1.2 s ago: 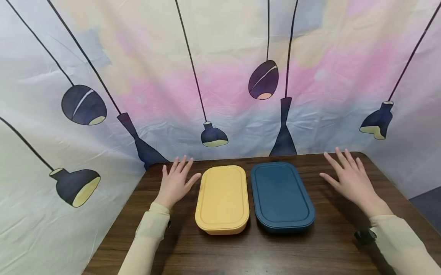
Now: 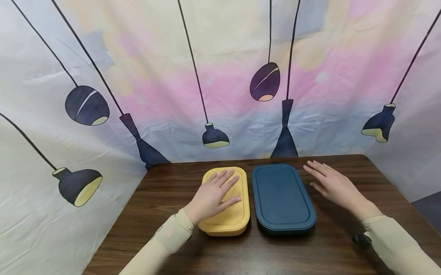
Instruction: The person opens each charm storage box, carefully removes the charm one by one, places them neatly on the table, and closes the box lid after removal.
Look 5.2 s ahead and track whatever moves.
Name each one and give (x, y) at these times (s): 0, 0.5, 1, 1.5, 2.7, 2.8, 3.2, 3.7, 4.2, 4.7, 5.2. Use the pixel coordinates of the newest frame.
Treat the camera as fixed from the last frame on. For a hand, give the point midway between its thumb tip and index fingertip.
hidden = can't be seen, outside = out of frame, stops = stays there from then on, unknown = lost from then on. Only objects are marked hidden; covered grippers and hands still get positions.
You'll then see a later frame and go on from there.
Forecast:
dark blue box lid: (283, 196) (283, 196) (283, 196) (283, 196) (282, 197) (281, 197) (281, 197) (282, 195) (282, 191) (282, 183) (284, 177)
left hand: (234, 189) (248, 207) (257, 217) (259, 220) (259, 221) (259, 221) (258, 220) (259, 216) (258, 209) (256, 194) (256, 186)
right hand: (302, 177) (299, 184) (297, 187) (296, 187) (295, 189) (295, 189) (294, 189) (295, 187) (294, 185) (295, 181) (298, 175)

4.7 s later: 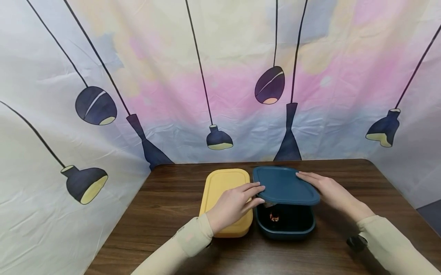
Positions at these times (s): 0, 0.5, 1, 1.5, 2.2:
dark blue box lid: (285, 186) (288, 179) (297, 170) (313, 162) (346, 152)
left hand: (260, 196) (260, 187) (267, 177) (276, 166) (304, 152)
right hand: (298, 183) (302, 178) (316, 170) (337, 160) (374, 149)

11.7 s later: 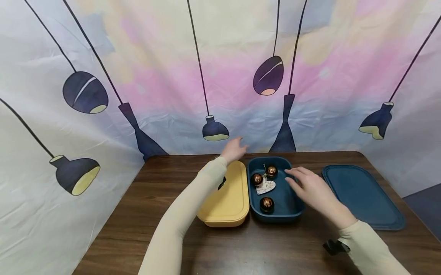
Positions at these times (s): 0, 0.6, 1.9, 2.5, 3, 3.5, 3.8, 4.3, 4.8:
left hand: (240, 141) (216, 150) (203, 166) (203, 166) (203, 166) (203, 165) (203, 165) (201, 165) (196, 160)
right hand: (281, 176) (259, 191) (243, 213) (241, 212) (240, 211) (240, 211) (240, 211) (237, 211) (238, 206)

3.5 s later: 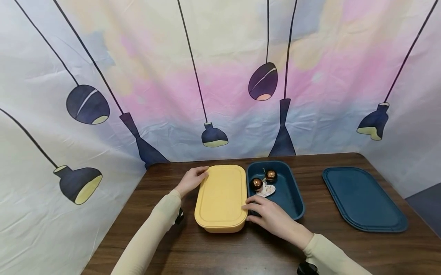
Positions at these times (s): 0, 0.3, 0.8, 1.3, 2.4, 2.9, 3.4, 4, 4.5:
yellow box lid: (222, 196) (221, 196) (219, 196) (217, 193) (208, 178) (200, 165) (188, 162) (159, 158) (145, 158)
left hand: (203, 170) (203, 170) (201, 170) (196, 166) (177, 167) (165, 169) (156, 173) (135, 178) (123, 188)
right hand: (239, 215) (239, 215) (236, 216) (236, 210) (234, 187) (222, 171) (208, 173) (187, 185) (177, 190)

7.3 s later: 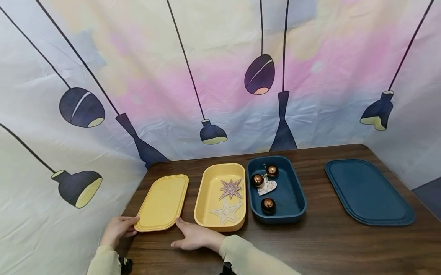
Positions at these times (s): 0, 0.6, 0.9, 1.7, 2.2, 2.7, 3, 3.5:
left hand: (132, 221) (128, 225) (128, 226) (128, 226) (128, 223) (133, 203) (144, 196) (176, 194)
right hand: (166, 233) (164, 235) (165, 236) (165, 236) (164, 238) (147, 241) (152, 237) (187, 217)

